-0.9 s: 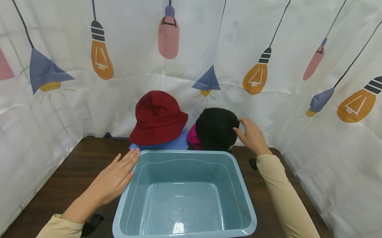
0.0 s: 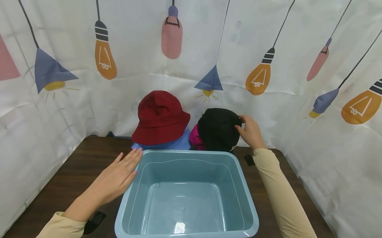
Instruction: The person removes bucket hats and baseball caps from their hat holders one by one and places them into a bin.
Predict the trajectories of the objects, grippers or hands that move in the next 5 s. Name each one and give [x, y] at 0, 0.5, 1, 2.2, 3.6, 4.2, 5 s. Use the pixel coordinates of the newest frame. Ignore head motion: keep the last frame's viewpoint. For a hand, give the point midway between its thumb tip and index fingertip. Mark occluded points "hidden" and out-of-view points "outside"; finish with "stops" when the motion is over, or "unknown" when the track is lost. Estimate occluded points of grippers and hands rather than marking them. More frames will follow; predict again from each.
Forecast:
black baseball cap: [219, 130] [219, 130] [219, 130] [221, 128] [224, 130] [224, 129] [235, 129]
right hand: [233, 121] [232, 123] [233, 123] [236, 115] [227, 114] [227, 111] [237, 109]

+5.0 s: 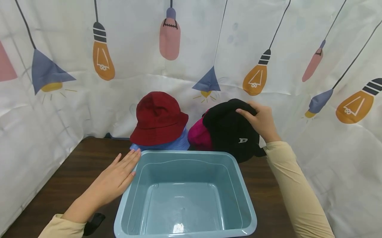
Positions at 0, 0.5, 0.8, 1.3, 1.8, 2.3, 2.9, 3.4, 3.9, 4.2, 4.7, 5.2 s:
black baseball cap: [233, 129] [238, 125] [242, 121] [236, 131] [218, 147] [209, 163] [195, 187] [192, 200] [189, 206] [191, 205] [190, 204] [188, 205]
right hand: [234, 109] [244, 103] [250, 98] [244, 102] [222, 118] [203, 132] [181, 156] [169, 179] [163, 192] [166, 188] [164, 184] [162, 186]

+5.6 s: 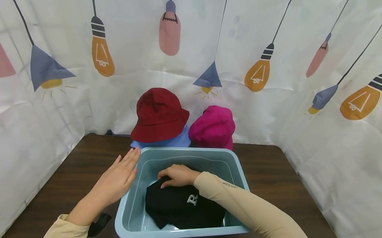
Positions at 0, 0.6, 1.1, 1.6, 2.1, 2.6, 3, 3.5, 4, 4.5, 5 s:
right hand: [153, 188] [153, 187] [158, 176] [165, 175] [175, 164] [182, 159] [189, 157] [198, 152] [203, 148] [208, 144] [212, 139]

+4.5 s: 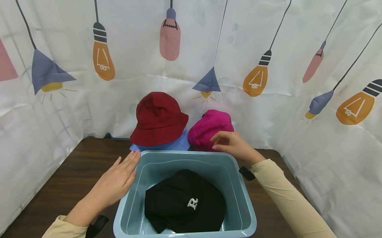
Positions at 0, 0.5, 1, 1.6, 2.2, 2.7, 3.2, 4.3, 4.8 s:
right hand: [207, 147] [211, 143] [215, 140] [220, 136] [221, 132] [223, 129] [223, 124] stops

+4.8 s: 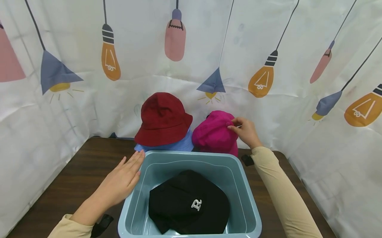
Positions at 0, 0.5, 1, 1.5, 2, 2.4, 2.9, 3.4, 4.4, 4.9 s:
magenta baseball cap: [217, 132] [217, 132] [218, 132] [221, 130] [220, 132] [219, 131] [220, 130] [225, 128] [215, 136] [210, 132]
right hand: [225, 126] [226, 123] [228, 118] [233, 114] [231, 116] [225, 113] [226, 113] [229, 106] [211, 123] [213, 118]

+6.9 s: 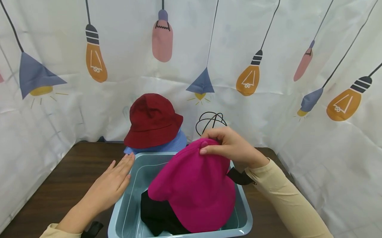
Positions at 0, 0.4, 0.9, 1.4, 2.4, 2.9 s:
magenta baseball cap: [197, 186] [195, 188] [194, 200] [187, 203] [184, 205] [183, 207]
right hand: [196, 152] [189, 165] [189, 180] [171, 184] [156, 184] [155, 187]

